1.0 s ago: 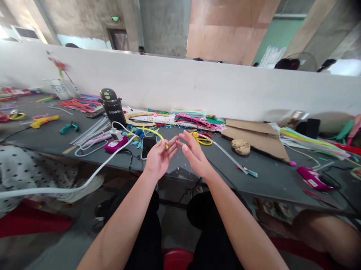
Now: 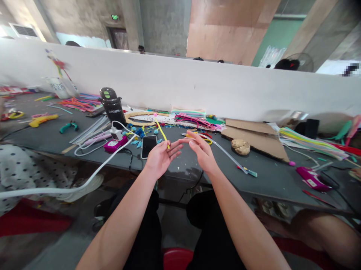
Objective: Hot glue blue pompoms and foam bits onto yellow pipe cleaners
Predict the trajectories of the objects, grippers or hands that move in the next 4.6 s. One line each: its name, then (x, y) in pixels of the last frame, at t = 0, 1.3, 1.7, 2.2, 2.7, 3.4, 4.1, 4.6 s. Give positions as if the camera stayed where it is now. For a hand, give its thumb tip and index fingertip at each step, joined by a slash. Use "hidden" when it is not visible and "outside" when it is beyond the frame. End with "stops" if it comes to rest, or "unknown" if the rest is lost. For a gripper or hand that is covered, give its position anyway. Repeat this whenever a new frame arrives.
yellow pipe cleaner: (160, 130) (164, 127) (151, 125) (154, 124) (148, 118) (170, 127) (184, 126) (173, 123)
left hand: (170, 143)/(170, 145) (172, 142)/(171, 147) (164, 137)/(164, 141) (166, 138)/(164, 144) (169, 141)/(169, 141) (200, 163)/(196, 160) (190, 153)/(187, 160) (178, 145)/(179, 152)
right hand: (190, 142)/(186, 132) (181, 144)/(183, 149) (182, 147)/(183, 152) (181, 151)/(183, 154) (185, 150)/(180, 148) (213, 133)/(201, 125) (204, 133)/(194, 133) (180, 155)/(178, 144)

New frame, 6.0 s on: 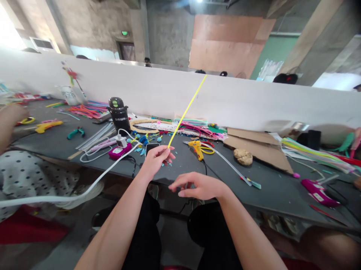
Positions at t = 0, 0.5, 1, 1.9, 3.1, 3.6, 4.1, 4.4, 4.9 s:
yellow pipe cleaner: (185, 113) (195, 139) (202, 141) (200, 154) (201, 162) (206, 155) stops
left hand: (172, 149)/(174, 150) (168, 166)/(171, 171) (175, 135)/(176, 140) (174, 135)/(174, 144) (181, 139)/(180, 141) (183, 143)/(185, 147) (184, 148)/(184, 152) (184, 151)/(185, 155) (188, 153)/(185, 161)
right hand: (179, 195)/(179, 198) (179, 145)/(178, 142) (184, 132)/(182, 133) (186, 144)/(180, 140) (181, 153)/(182, 148) (190, 146)/(189, 145) (188, 147)/(187, 148) stops

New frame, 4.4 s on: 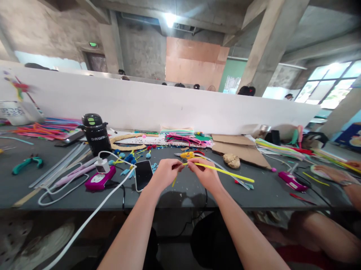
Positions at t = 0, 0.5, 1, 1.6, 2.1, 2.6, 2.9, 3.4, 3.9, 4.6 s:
yellow pipe cleaner: (210, 167) (211, 168) (202, 179) (199, 180) (207, 172) (207, 156) (202, 152) stops
left hand: (184, 167)/(185, 171) (190, 169)/(187, 178) (185, 164)/(188, 166) (186, 158)/(187, 159) (185, 159)/(185, 160) (188, 165)/(187, 169) (189, 167)/(184, 175) (187, 166)/(187, 176) (187, 169)/(189, 175) (187, 170)/(186, 176)
right hand: (189, 163)/(187, 163) (189, 164)/(186, 165) (185, 166)/(178, 159) (183, 168)/(178, 160) (187, 165)/(183, 162) (191, 160)/(191, 157) (192, 160)/(192, 158) (193, 159)/(194, 158) (197, 157)/(199, 154) (190, 160)/(189, 163)

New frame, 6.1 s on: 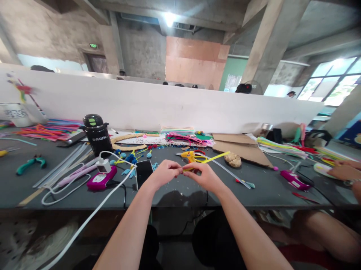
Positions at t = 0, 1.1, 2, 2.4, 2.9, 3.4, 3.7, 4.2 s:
left hand: (184, 170)/(184, 175) (186, 158)/(186, 154) (182, 158)/(181, 154) (183, 162)/(188, 158) (187, 161)/(188, 153) (185, 158)/(184, 155) (182, 159)/(183, 157) (181, 169)/(185, 169)
right hand: (185, 172)/(181, 170) (188, 162)/(185, 162) (186, 165)/(184, 165) (188, 163)/(186, 163) (189, 162)/(188, 163) (187, 163)/(187, 165) (185, 165)/(184, 166) (186, 168)/(183, 164)

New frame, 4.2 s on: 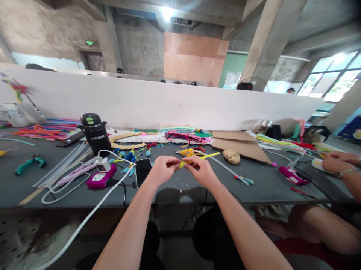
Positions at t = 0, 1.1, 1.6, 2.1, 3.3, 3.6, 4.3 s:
right hand: (185, 165)/(181, 162) (190, 158)/(190, 160) (185, 163)/(184, 164) (186, 161)/(186, 161) (187, 162)/(184, 161) (185, 165)/(182, 162) (187, 165)/(183, 166)

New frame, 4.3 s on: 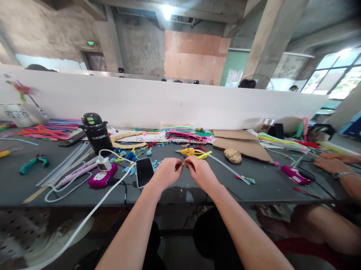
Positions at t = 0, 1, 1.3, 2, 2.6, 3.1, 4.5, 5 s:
yellow pipe cleaner: (199, 157) (182, 156) (186, 157) (199, 158) (199, 158) (202, 158) stops
left hand: (183, 166)/(184, 171) (179, 154)/(179, 155) (178, 158)/(180, 158) (180, 155)/(179, 160) (181, 157)/(181, 165) (184, 164)/(181, 172) (185, 165)/(185, 167) (184, 167)/(185, 171)
right hand: (187, 164)/(183, 165) (186, 157)/(184, 164) (188, 155)/(188, 161) (191, 155)/(191, 160) (182, 164)/(180, 164) (185, 163)/(185, 166) stops

